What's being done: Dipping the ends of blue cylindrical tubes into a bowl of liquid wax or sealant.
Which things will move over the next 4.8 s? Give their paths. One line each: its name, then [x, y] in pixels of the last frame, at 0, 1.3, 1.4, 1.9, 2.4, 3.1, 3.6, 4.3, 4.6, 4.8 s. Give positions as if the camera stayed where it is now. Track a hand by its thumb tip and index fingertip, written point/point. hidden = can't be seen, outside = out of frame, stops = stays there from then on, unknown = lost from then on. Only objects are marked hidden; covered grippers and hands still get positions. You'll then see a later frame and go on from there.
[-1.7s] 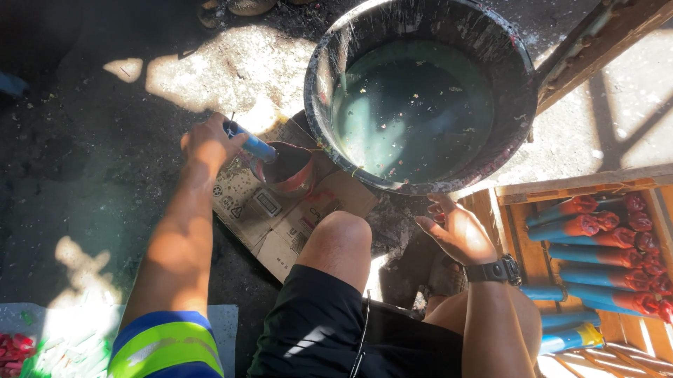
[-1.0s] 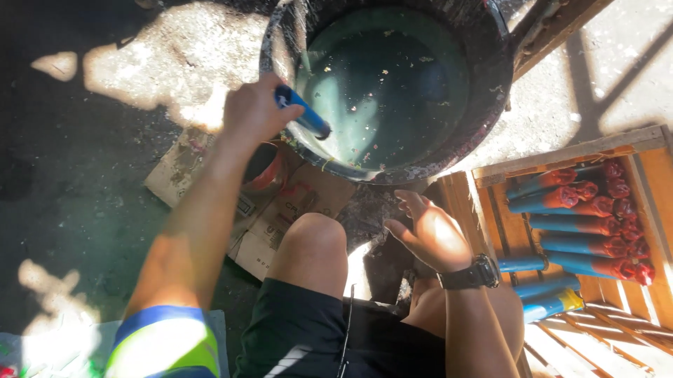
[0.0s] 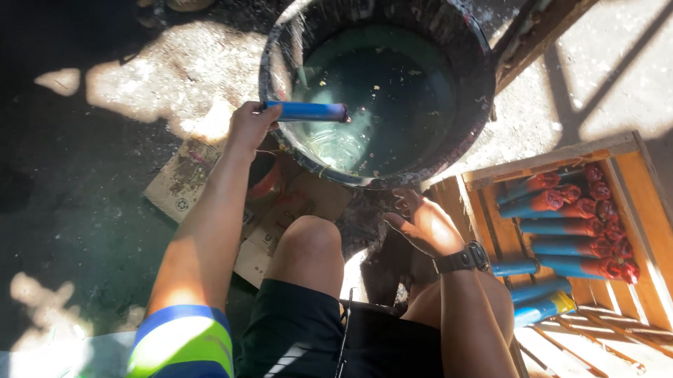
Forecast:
blue cylindrical candle: [303, 111] [225, 162] [222, 165] [200, 175] [191, 157] [341, 128] [343, 131] [267, 122] [222, 155] [233, 162]
left hand: [283, 106]/[267, 107] [212, 163]/[200, 163] [201, 170]/[194, 175] [181, 180]/[163, 177] [173, 160]/[158, 144] [334, 127]/[328, 112] [337, 132]/[328, 121] [241, 123]/[227, 114] [212, 154]/[199, 141] [229, 161]/[216, 155]
right hand: [386, 215]/[394, 191] [387, 214]/[395, 191] [385, 213]/[394, 191] [384, 214]/[396, 191] [387, 217]/[396, 192] [383, 209]/[392, 181] [379, 202]/[389, 179] [387, 219]/[397, 194] stops

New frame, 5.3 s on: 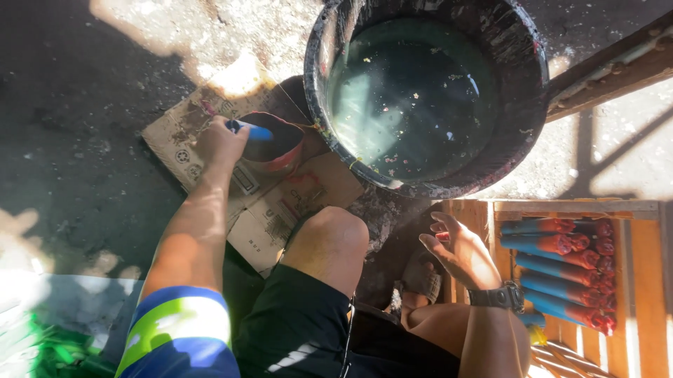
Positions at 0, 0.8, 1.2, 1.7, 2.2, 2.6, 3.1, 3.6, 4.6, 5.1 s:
blue cylindrical candle: [250, 131] [229, 137] [257, 126] [386, 122] [383, 132] [369, 115] [254, 112] [266, 128] [215, 127] [327, 114]
left hand: [248, 129]/[229, 125] [215, 137]/[195, 127] [253, 122]/[228, 107] [382, 121]/[370, 101] [382, 130]/[373, 119] [346, 104]/[335, 106] [236, 109]/[216, 96] [267, 130]/[252, 118] [195, 128]/[172, 117] [317, 113]/[303, 86]
right hand: [423, 239]/[434, 216] [426, 238]/[438, 215] [432, 237]/[443, 212] [436, 234]/[444, 206] [432, 224]/[440, 198] [432, 233]/[442, 204] [428, 237]/[438, 210] [423, 232]/[435, 210] [432, 237]/[441, 210] [436, 238]/[444, 209]

